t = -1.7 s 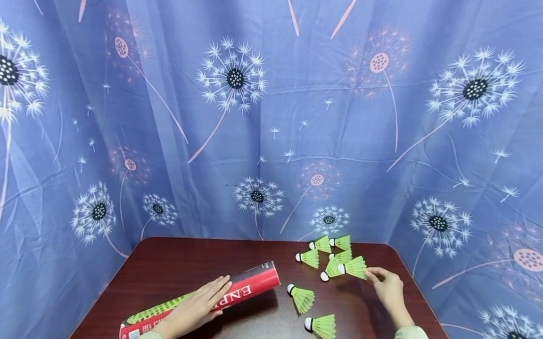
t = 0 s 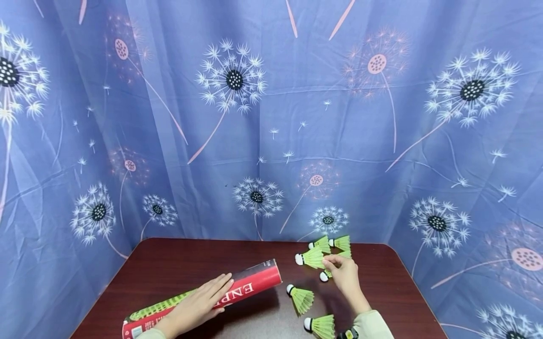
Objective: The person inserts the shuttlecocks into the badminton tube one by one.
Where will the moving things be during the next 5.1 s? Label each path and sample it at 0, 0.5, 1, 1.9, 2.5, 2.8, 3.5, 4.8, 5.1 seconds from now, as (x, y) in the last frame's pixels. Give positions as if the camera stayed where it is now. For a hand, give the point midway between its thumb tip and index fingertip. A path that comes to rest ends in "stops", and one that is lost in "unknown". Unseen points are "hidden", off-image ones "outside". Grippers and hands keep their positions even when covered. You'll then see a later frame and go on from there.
yellow-green shuttlecock: (311, 258) (300, 262) (287, 267) (281, 271) hidden hidden hidden hidden hidden
right hand: (326, 260) (313, 264) (298, 270) (287, 275) (283, 277) (285, 276) (324, 264) (345, 273) (343, 275)

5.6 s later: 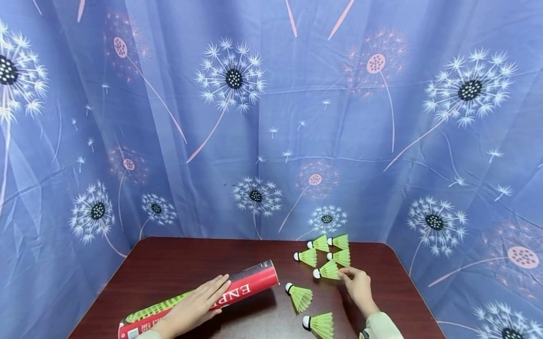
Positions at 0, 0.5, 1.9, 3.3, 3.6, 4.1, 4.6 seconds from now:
yellow-green shuttlecock: (327, 271) (326, 266) (299, 260) (284, 267) (282, 267) hidden hidden
right hand: (342, 272) (341, 268) (314, 263) (292, 270) (290, 270) (286, 273) (286, 274)

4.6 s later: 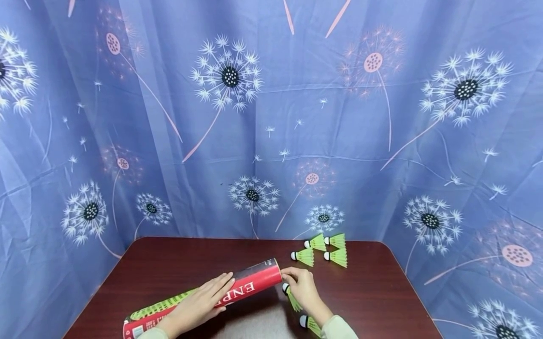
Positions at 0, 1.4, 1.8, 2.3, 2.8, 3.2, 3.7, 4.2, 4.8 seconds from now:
yellow-green shuttlecock: (337, 257) (337, 257) (337, 257) (337, 257) (337, 259) (335, 260) (337, 260) (335, 257) (316, 254)
right hand: (283, 274) (347, 256) (351, 259) (348, 262) (346, 266) (347, 265) (349, 264) (347, 260) (330, 260)

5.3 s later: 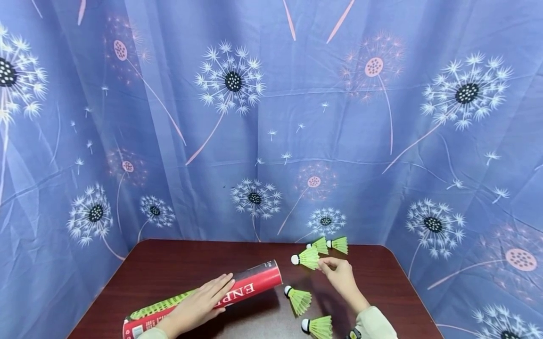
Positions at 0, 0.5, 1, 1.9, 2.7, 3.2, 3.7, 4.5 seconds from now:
yellow-green shuttlecock: (307, 258) (293, 262) (287, 265) (283, 269) hidden hidden hidden hidden
right hand: (321, 263) (307, 266) (299, 270) (289, 275) (286, 277) (287, 277) (307, 275) (338, 305)

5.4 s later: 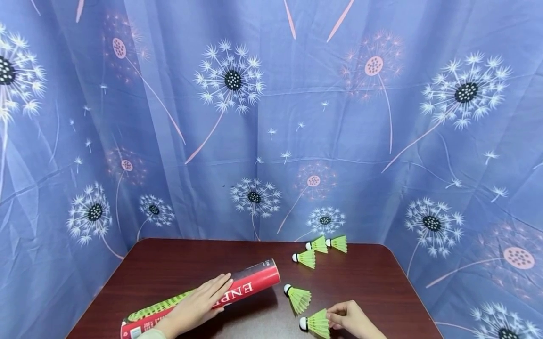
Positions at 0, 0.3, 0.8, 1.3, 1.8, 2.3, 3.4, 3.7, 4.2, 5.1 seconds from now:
yellow-green shuttlecock: (316, 323) (317, 318) (320, 310) (322, 298) (320, 278) (312, 269) (293, 265) (289, 267) (285, 269) hidden
right hand: (329, 317) (329, 315) (333, 308) (336, 298) (334, 281) (326, 271) (304, 268) (296, 269) stops

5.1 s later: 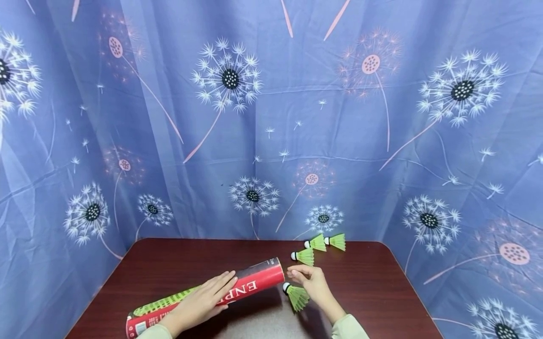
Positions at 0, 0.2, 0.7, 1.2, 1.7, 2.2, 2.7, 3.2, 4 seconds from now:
yellow-green shuttlecock: (296, 296) (296, 296) (296, 296) (294, 295) (296, 293) (299, 283) (297, 273) (294, 270) (286, 271)
right hand: (293, 271) (304, 271) (313, 289) (302, 299) (307, 296) (311, 286) (310, 276) (305, 272) (293, 272)

